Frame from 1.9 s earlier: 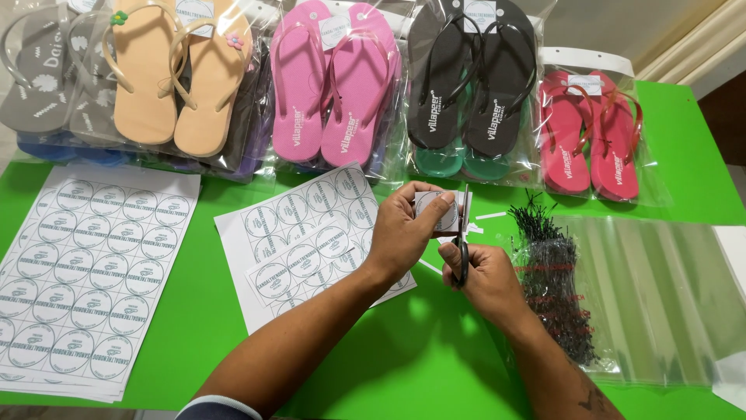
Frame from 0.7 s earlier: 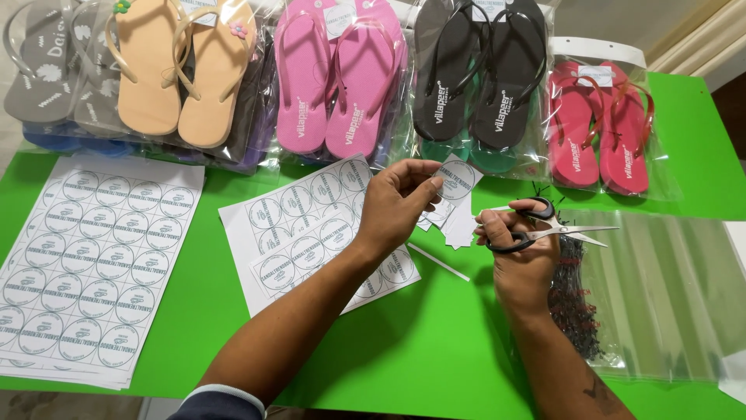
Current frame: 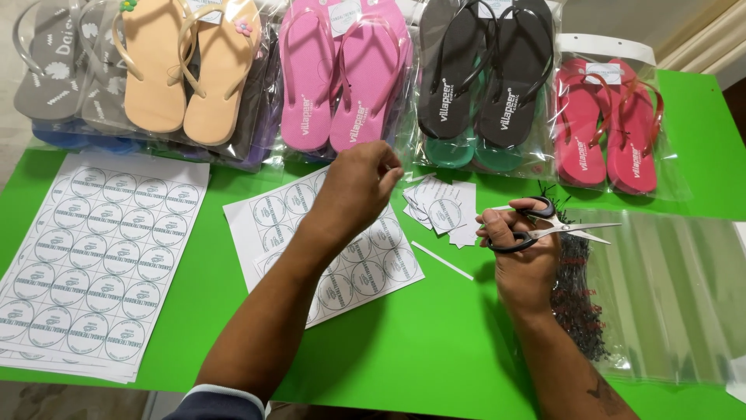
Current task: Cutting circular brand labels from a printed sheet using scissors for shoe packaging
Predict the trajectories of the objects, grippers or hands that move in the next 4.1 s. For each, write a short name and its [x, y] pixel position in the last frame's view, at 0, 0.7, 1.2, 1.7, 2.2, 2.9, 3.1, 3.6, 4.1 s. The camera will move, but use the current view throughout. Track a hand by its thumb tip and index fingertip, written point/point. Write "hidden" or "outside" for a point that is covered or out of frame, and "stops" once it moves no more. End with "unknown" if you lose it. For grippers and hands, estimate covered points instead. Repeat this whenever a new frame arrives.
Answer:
black-handled scissors: [537, 230] [527, 231] [536, 231] [555, 226] [558, 226] [505, 222] [478, 231] stops
paper strip of logo labels: [277, 264] [342, 246] [451, 218] [481, 182] [471, 189] [446, 153] [437, 147] [453, 164] [459, 173]
left hand: [398, 177]/[398, 170] [365, 233]/[368, 212] [437, 248]/[426, 223] [460, 177]/[451, 185] [479, 213]/[469, 213] [463, 165]/[461, 174] [457, 159]/[454, 166] [471, 179]/[467, 179] [475, 186]/[475, 191]
right hand: [488, 212]/[509, 203] [474, 219]/[497, 208] [478, 217]/[509, 203] [507, 206]/[533, 199] [505, 208]/[535, 200] [499, 219]/[463, 229] [465, 238]/[443, 247] [451, 244]/[447, 266] [459, 238]/[453, 270]

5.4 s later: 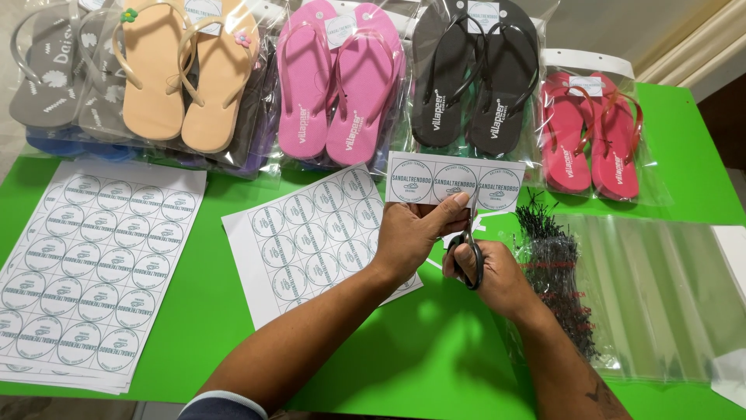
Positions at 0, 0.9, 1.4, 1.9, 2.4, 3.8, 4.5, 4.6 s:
left hand: [470, 197]/[467, 201] [469, 194]/[465, 198] [468, 195]/[465, 203] [466, 195]/[463, 204] [469, 197]/[464, 203] [464, 193]/[457, 216] stops

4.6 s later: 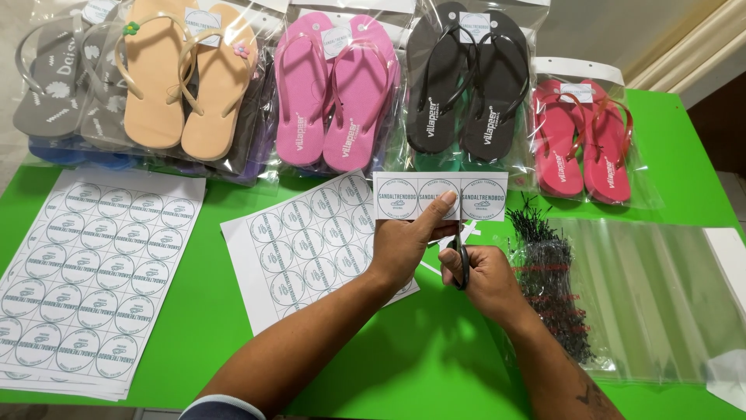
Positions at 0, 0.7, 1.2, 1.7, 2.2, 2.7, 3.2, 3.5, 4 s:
paper strip of logo labels: [439, 196] [443, 204] [443, 204] [442, 204] [439, 205] [443, 210] stops
left hand: [461, 196]/[449, 217] [460, 208]/[443, 210] [460, 208]/[447, 214] [458, 210]/[444, 212] [459, 199]/[444, 211] [458, 226]/[438, 229] [463, 217]/[441, 217] [460, 222]/[444, 222] [462, 214]/[446, 214]

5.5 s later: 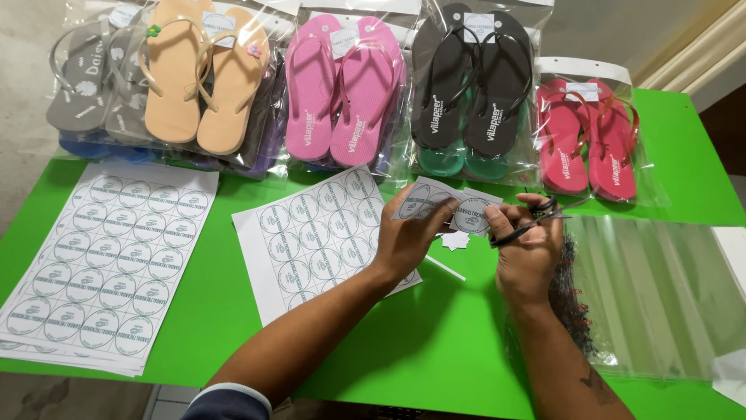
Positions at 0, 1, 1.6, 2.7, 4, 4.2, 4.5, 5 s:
black-handled scissors: [527, 223] [511, 223] [507, 229] [454, 244] stops
paper strip of logo labels: [422, 203] [302, 216] stops
single cut-out logo label: [476, 213] [460, 207] [449, 211] [422, 183] [431, 194] stops
left hand: [460, 201]/[452, 192] [468, 221]/[457, 218] [452, 219]/[445, 226] [423, 190]/[419, 200] [433, 200]/[427, 209] stops
right hand: [490, 207]/[518, 197] [476, 218]/[496, 203] [475, 214]/[505, 198] [445, 242]/[435, 272] [438, 246]/[440, 282] stops

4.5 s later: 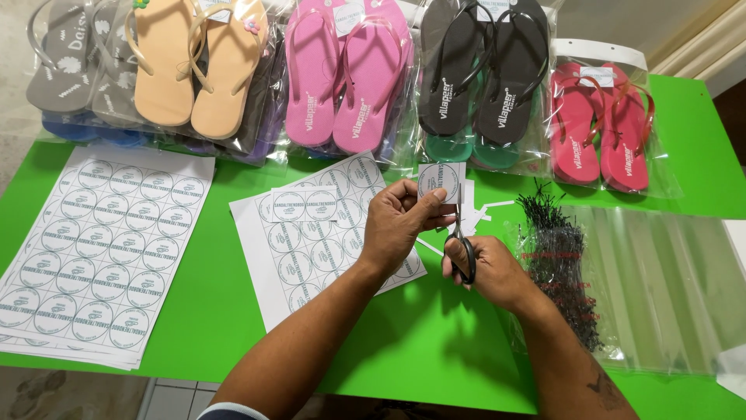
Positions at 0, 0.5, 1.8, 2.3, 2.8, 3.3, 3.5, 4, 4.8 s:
right hand: [445, 237]/[445, 274] [445, 237]/[446, 275] [441, 236]/[446, 275] [441, 235]/[446, 275] [441, 235]/[447, 275] [435, 241]/[444, 273] stops

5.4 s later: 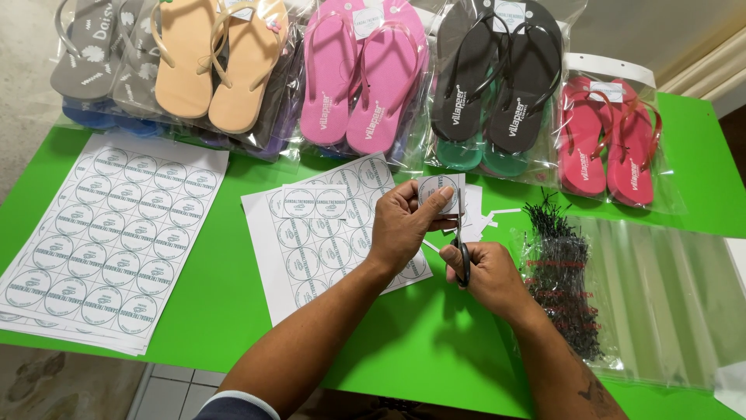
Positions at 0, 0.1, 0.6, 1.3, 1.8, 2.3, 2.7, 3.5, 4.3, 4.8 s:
single cut-out logo label: [439, 194] [439, 194] [439, 194] [443, 201] [442, 201] [441, 201] [443, 205] [443, 206] stops

